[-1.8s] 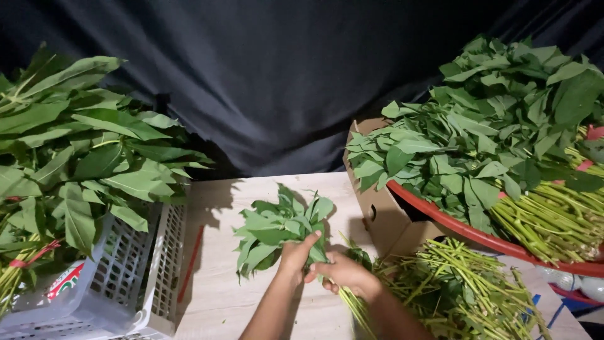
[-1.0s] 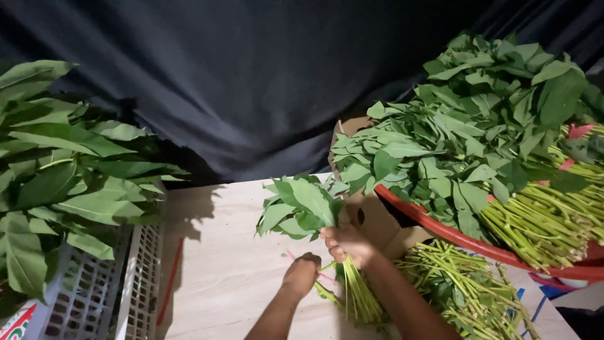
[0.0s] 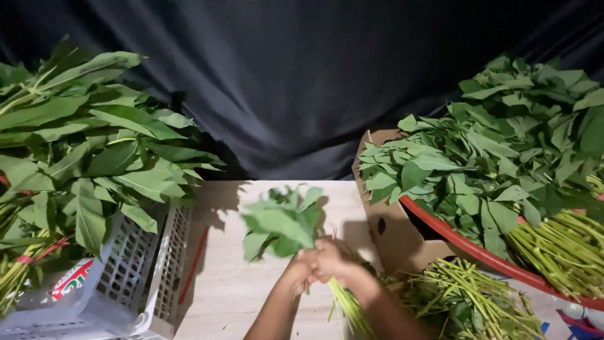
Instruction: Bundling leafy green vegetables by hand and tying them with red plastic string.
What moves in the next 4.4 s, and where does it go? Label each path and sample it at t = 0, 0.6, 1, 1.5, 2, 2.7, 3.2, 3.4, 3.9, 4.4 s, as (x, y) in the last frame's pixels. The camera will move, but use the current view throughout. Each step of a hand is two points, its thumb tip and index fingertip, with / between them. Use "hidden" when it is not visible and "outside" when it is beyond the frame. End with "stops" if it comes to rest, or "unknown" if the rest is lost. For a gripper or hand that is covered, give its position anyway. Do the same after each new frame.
small bunch of leafy greens: (302, 242) (292, 252) (297, 247) (292, 256) (265, 285) (279, 286) (301, 246) stops
thin red plastic string: (323, 253) (315, 240) hidden hidden hidden hidden (314, 230) (317, 233) (322, 236) hidden
left hand: (319, 254)/(325, 258) (296, 255)/(308, 260) (311, 255)/(312, 262) (290, 269)/(296, 274) (293, 278)/(294, 285) (284, 262)/(296, 267) (303, 273)/(304, 258) (295, 256)/(300, 254) (298, 266)/(293, 263) (303, 272)/(305, 272)
right hand: (301, 253)/(308, 250) (304, 260)/(323, 240) (307, 248)/(317, 235) (310, 262)/(304, 267) (296, 291)/(303, 299) (302, 295)/(294, 266) (313, 260)/(312, 256) (313, 261)/(319, 253) (314, 256)/(321, 260) (310, 258)/(315, 262)

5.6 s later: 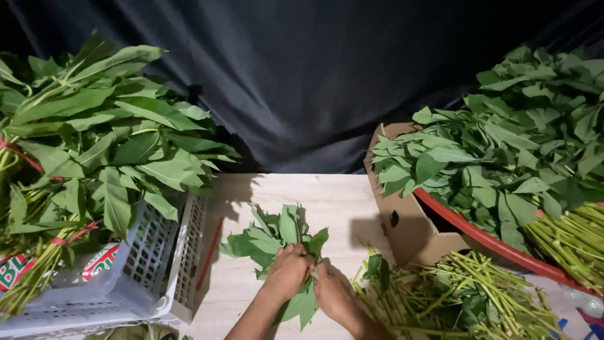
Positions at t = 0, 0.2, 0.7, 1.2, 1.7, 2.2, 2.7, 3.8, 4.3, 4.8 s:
thin red plastic string: hidden hidden hidden (316, 268) (311, 267) (308, 271) (296, 279) (301, 280) stops
left hand: (309, 274)/(308, 276) (304, 275)/(308, 275) (318, 281)/(317, 281) (308, 267)/(309, 269) (302, 272)/(303, 275) (282, 273)/(285, 275) (283, 271)/(284, 270) (302, 281)/(300, 284) (304, 287)/(301, 286) (299, 284)/(299, 284)
right hand: (319, 280)/(319, 273) (316, 281)/(320, 277) (331, 258)/(323, 271) (318, 280)/(328, 252) (319, 266)/(318, 267) (325, 266)/(324, 267) (301, 288)/(300, 290) (301, 283)/(300, 286) (306, 282)/(301, 285) (307, 278)/(304, 283)

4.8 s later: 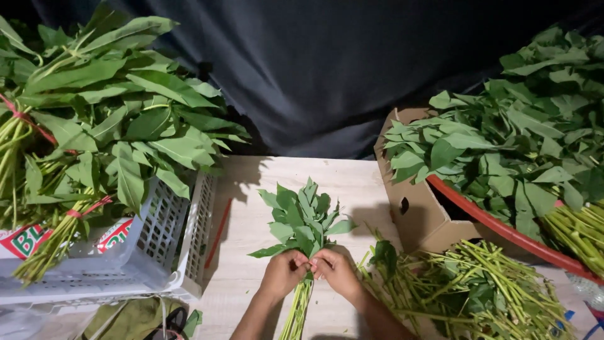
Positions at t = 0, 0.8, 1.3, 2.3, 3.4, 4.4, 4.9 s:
thin red plastic string: (311, 263) (308, 264) (307, 266) (309, 269) (312, 279) (311, 278) (305, 260)
left hand: (306, 265)/(307, 266) (301, 264)/(305, 269) (302, 263)/(305, 269) (303, 267)/(300, 273) (294, 281)/(291, 282) (318, 282)/(316, 280) (310, 272)/(313, 260)
right hand: (314, 260)/(312, 265) (313, 266)/(311, 268) (309, 270)/(308, 268) (313, 267)/(317, 266) (323, 278)/(327, 281) (325, 275)/(323, 280) (348, 231)/(330, 229)

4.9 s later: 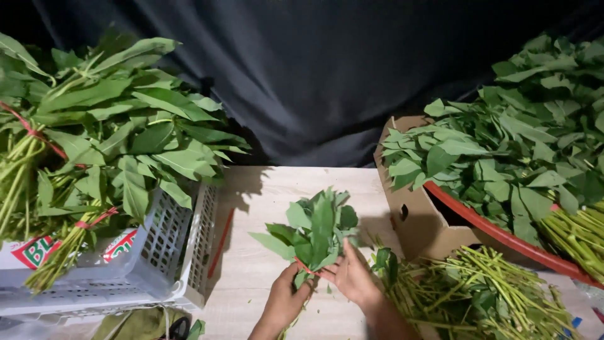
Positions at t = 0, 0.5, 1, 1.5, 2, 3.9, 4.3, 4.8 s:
small bunch of leafy greens: (310, 249) (272, 192) (131, 73) outside outside outside outside outside
thin red plastic string: (305, 267) (266, 211) (129, 101) outside outside (14, 119) (6, 115) outside
red plastic string strip: (222, 243) (222, 243) (222, 243) (222, 243) hidden (217, 248) (242, 274) (236, 285)
left hand: (309, 279)/(312, 268) (264, 227)/(264, 200) (142, 127)/(129, 103) outside (15, 118)/(25, 125) (35, 132)/(40, 136) (25, 126)/(18, 119) (130, 208)/(144, 197)
right hand: (346, 238)/(329, 236) (324, 171)/(301, 168) (203, 42)/(185, 44) (69, 20)/(75, 28) outside (228, 266)/(222, 253) (248, 278)/(244, 278) (254, 279)/(255, 281)

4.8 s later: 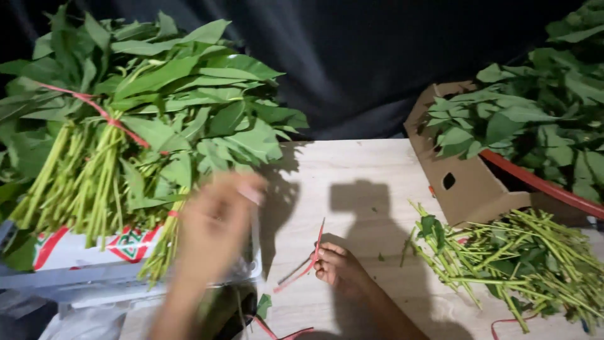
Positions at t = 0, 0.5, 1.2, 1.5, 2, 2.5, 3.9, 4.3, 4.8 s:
red plastic string strip: (312, 259) (360, 251) (381, 253) (385, 254) (390, 255) (342, 242) (342, 233) (348, 235) (367, 247)
thin red plastic strand: hidden hidden hidden hidden hidden (349, 240) (260, 263) stops
pile of green stem trimmings: (505, 260) (505, 260) (505, 260) (505, 260) (505, 260) (505, 260) (505, 260) (521, 258) (531, 262)
left hand: (245, 193)/(253, 180) (351, 253)/(355, 253) (369, 248)/(370, 245) (373, 251)/(377, 253) (379, 255)/(379, 262) (332, 240)/(335, 242) (326, 250)/(330, 259) (331, 252)/(336, 263) (360, 250)/(359, 256)
right hand: (317, 251)/(318, 253) (358, 244)/(360, 247) (373, 251)/(373, 253) (378, 252)/(379, 254) (387, 254)/(386, 257) (404, 247)/(403, 253) (341, 245)/(349, 224) (398, 231)/(419, 213) (374, 233)/(373, 211)

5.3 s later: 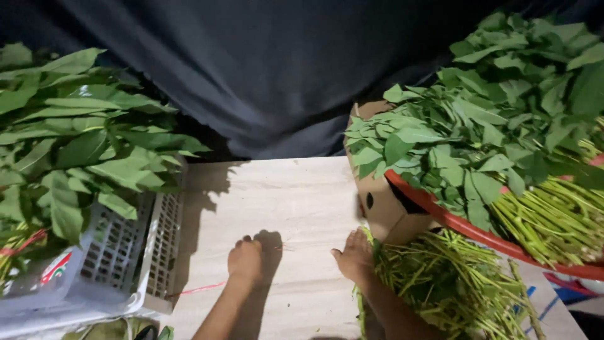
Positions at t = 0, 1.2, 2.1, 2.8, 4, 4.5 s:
red plastic string strip: (262, 250) (228, 276) stops
pile of green stem trimmings: (444, 285) (445, 286) (460, 296) stops
large tied bundle of leafy greens: (562, 80) (562, 80) (577, 90) (551, 94) (574, 87) outside
left hand: (252, 255)/(255, 251) (371, 320)/(366, 299) outside outside/(593, 145) outside outside
right hand: (333, 249)/(354, 231) (366, 283)/(353, 272) outside outside outside unknown

